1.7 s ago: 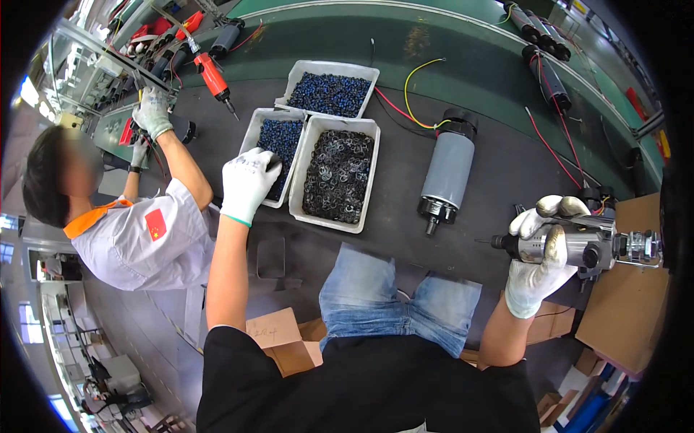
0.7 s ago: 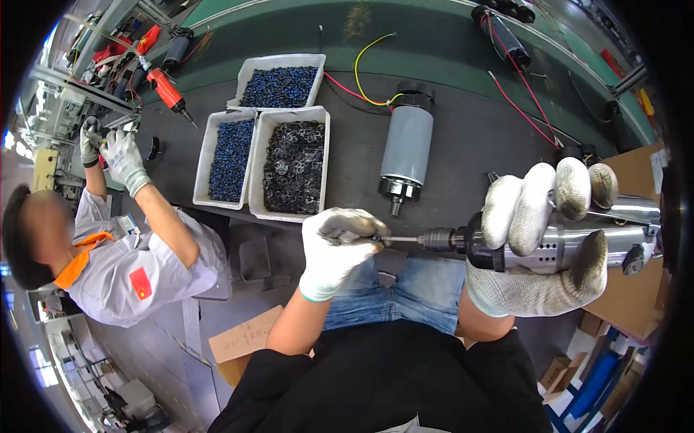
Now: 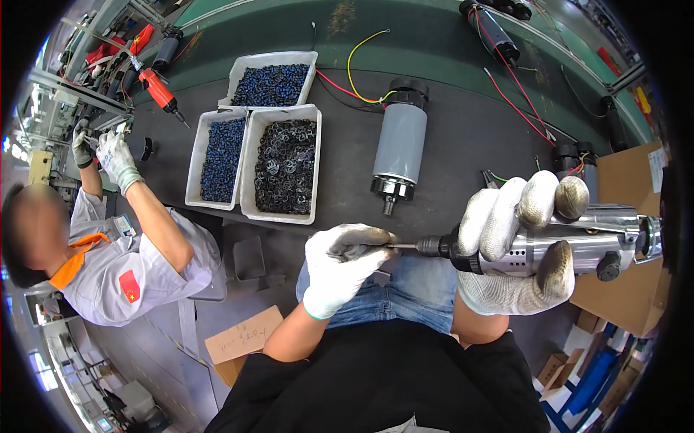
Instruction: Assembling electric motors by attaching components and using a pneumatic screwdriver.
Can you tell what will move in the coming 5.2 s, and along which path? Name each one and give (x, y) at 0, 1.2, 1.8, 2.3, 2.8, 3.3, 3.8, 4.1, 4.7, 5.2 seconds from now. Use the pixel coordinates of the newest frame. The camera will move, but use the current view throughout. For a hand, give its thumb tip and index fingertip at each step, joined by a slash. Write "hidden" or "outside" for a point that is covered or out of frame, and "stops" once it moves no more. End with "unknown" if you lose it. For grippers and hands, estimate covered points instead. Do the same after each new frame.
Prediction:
silver pneumatic screwdriver: (548, 247) (548, 251) (488, 213) (469, 206) (463, 205) (513, 203) (493, 161) (504, 156) (459, 110) (459, 110)
blue-handled circlip pliers: (489, 181) (489, 181) hidden hidden hidden hidden hidden hidden (490, 197) (473, 238)
small blue-tipped set screw: (389, 246) (414, 234) hidden hidden hidden hidden hidden hidden hidden hidden
left hand: (392, 254)/(378, 238) (395, 236)/(370, 186) (378, 199)/(373, 177) (385, 203)/(369, 176) (388, 206)/(369, 175) (350, 217)/(337, 185) (291, 185)/(288, 177) (290, 180)/(287, 171) (428, 236)/(428, 238) (439, 231)/(437, 235)
right hand: (556, 267)/(570, 173) (525, 262)/(546, 184) (456, 204)/(477, 162) (433, 193)/(453, 154) (421, 190)/(441, 156) (491, 178)/(512, 145) (473, 154)/(492, 129) (477, 152)/(491, 129) (488, 211)/(500, 202) (471, 252)/(481, 242)

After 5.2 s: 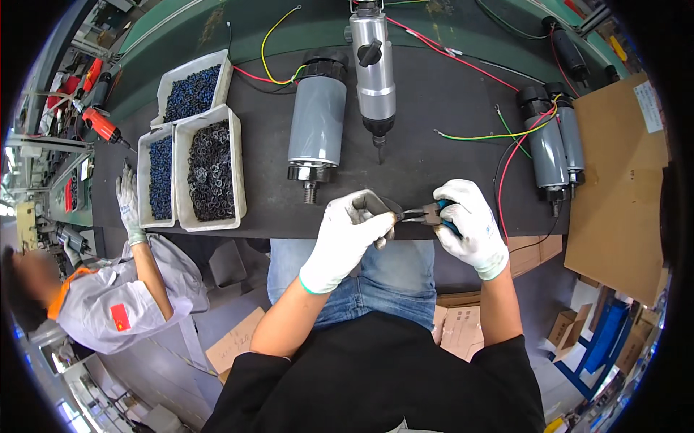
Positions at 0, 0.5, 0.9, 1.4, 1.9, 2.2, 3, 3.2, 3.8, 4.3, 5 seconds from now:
grey cylindrical motor with wires: (318, 119) (318, 119) (318, 119) (318, 119) (277, 141) (301, 187) (326, 197) (327, 197) (309, 179) (214, 1) (157, 42)
blue-handled circlip pliers: (434, 214) (430, 215) (430, 213) (428, 211) (455, 187) (414, 165) (421, 171) (421, 169) (449, 216) (433, 173) (434, 176)
small black circlip: (397, 216) (396, 218) (396, 214) (401, 212) (434, 183) (322, 195) (324, 198) (327, 200) (313, 173) hidden hidden
left hand: (389, 214)/(387, 218) (388, 214)/(384, 222) (387, 211)/(385, 218) (342, 140)/(299, 102) (300, 136)/(257, 82) (330, 218)/(249, 143) (345, 222)/(270, 144) (347, 225)/(274, 145) (336, 194)/(251, 132) outside outside
right hand: (436, 230)/(445, 217) (433, 228)/(441, 216) (432, 228)/(443, 216) (431, 231)/(442, 219) (449, 219)/(464, 201) (441, 210)/(457, 176) (446, 215)/(450, 175) (445, 215)/(448, 175) (438, 284)/(461, 264) (428, 186)/(441, 174) (430, 190)/(441, 178)

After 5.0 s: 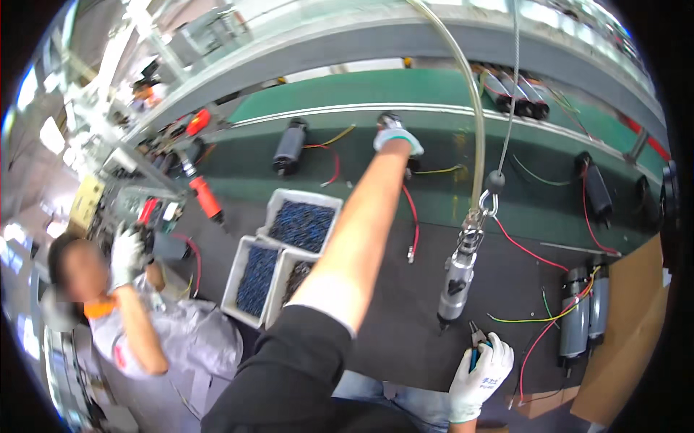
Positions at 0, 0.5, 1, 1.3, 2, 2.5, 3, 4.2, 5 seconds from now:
silver pneumatic screwdriver: (458, 281) (458, 281) (461, 261) (469, 266) (479, 335) (485, 342) (456, 351) (437, 361) (427, 361)
grey cylindrical motor with wires: (397, 141) (400, 252) (396, 285) stops
blue-handled circlip pliers: (478, 339) (486, 319) (496, 329) stops
left hand: (424, 155)/(393, 117) (424, 268)/(390, 213) (396, 352)/(370, 314) (392, 343)/(374, 309) (259, 283)/(254, 276) (259, 283)/(254, 277) (365, 357)/(349, 354) (377, 368)/(386, 348) (380, 373)/(389, 351)
right hand: (471, 355)/(481, 349) (477, 345)/(490, 336) (435, 287)/(481, 251) (444, 273)/(454, 261) (448, 332)/(470, 301) (461, 340)/(487, 299) (480, 357)/(500, 314) (447, 381)/(474, 316) (432, 379)/(458, 318)

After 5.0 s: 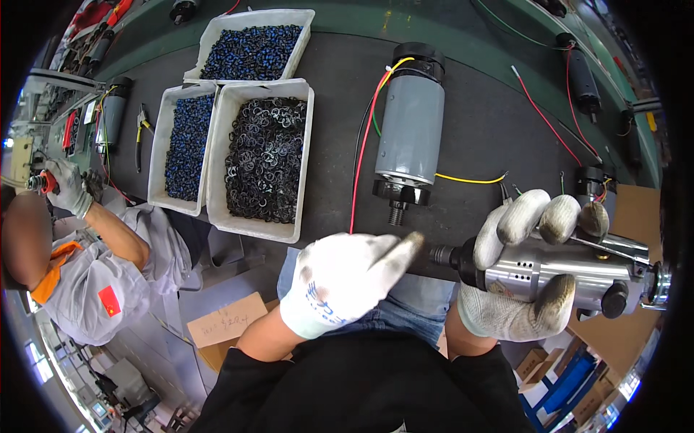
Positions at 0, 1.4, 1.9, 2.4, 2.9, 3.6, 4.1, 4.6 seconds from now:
silver pneumatic screwdriver: (553, 273) (531, 269) (560, 255) (593, 249) (608, 282) (584, 293) (591, 296) (599, 299)
small blue-tipped set screw: hidden hidden hidden hidden (415, 244) (429, 275) (438, 286) (432, 277)
left hand: (393, 267)/(409, 233) (413, 233)/(389, 179) (238, 53)/(232, 42) (269, 83)/(264, 64) (420, 254)/(401, 242) (421, 271)/(406, 251) (419, 278)/(412, 256) (419, 279)/(404, 246)
right hand: (554, 305)/(595, 193) (511, 268)/(556, 176) (551, 248)/(571, 188) (601, 250)/(609, 177) (629, 307)/(651, 206) (600, 319)/(633, 216) (590, 329)/(634, 225) (608, 329)/(643, 228)

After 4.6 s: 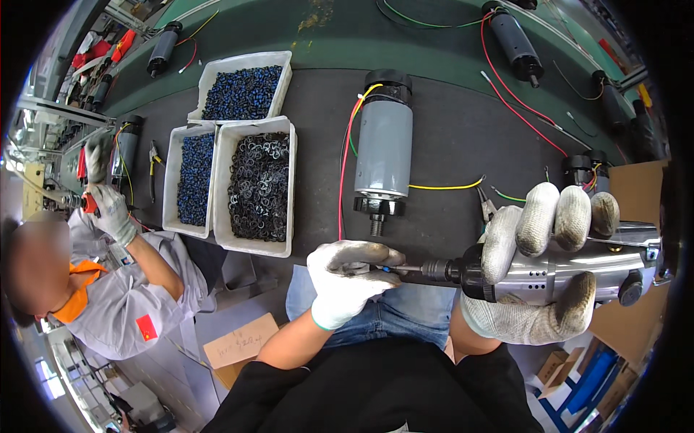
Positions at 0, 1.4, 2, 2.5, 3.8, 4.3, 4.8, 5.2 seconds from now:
silver pneumatic screwdriver: (558, 271) (583, 296) (545, 269) (508, 265) (480, 267) (521, 361) (517, 205) (521, 210)
small blue-tipped set screw: (386, 268) (402, 285) hidden hidden hidden hidden hidden hidden
left hand: (395, 280)/(380, 252) (431, 290)/(408, 252) (387, 222)/(353, 180) (386, 231)/(342, 188) (382, 235)/(342, 191) (376, 244)/(340, 200) (266, 211)/(260, 200) (272, 208)/(266, 203)
right hand: (577, 302)/(601, 184) (628, 281)/(635, 188) (516, 227)/(540, 169) (467, 225)/(503, 166) (462, 229)/(498, 172) (528, 288)/(583, 216) (496, 179)/(518, 148) (491, 185)/(518, 157)

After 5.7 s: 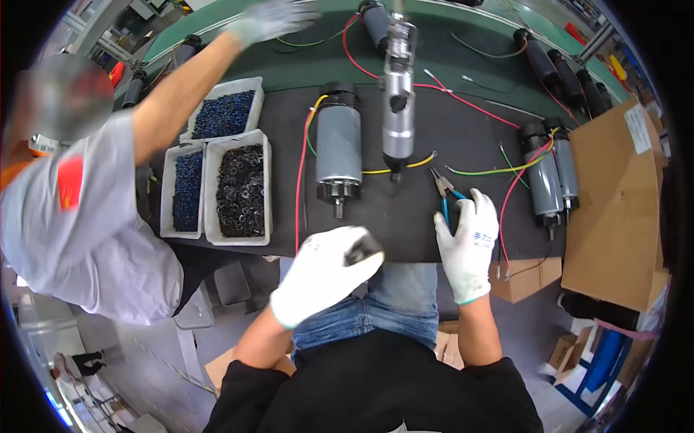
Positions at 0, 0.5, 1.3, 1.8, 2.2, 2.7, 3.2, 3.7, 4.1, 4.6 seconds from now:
grey cylindrical motor with wires: (338, 144) (338, 144) (338, 144) (338, 144) (338, 144) (304, 141) (309, 191) (336, 199) (339, 200) (345, 194)
blue-handled circlip pliers: (445, 187) (445, 227) (436, 230) (435, 227) (445, 232) (465, 219) (398, 125) (337, 133) (338, 135) (388, 186)
small black circlip: hidden (406, 232) (402, 237) (402, 234) (407, 235) (426, 203) (351, 171) (325, 188) (328, 190) (347, 186)
left hand: (374, 256)/(363, 255) (401, 235)/(392, 236) (399, 232)/(391, 238) (399, 227)/(393, 233) (352, 155)/(320, 126) (329, 116)/(306, 105) (343, 212)/(278, 142) (355, 225)/(294, 152) (360, 226)/(296, 152) (367, 221)/(299, 146)
right hand: (455, 212)/(466, 195) (451, 245)/(454, 233) (441, 255)/(448, 240) (437, 248)/(448, 235) (438, 254)/(451, 242) (447, 235)/(458, 223) (450, 193)/(458, 153) (425, 189)/(430, 154) (430, 183)/(434, 156) (442, 256)/(451, 226)

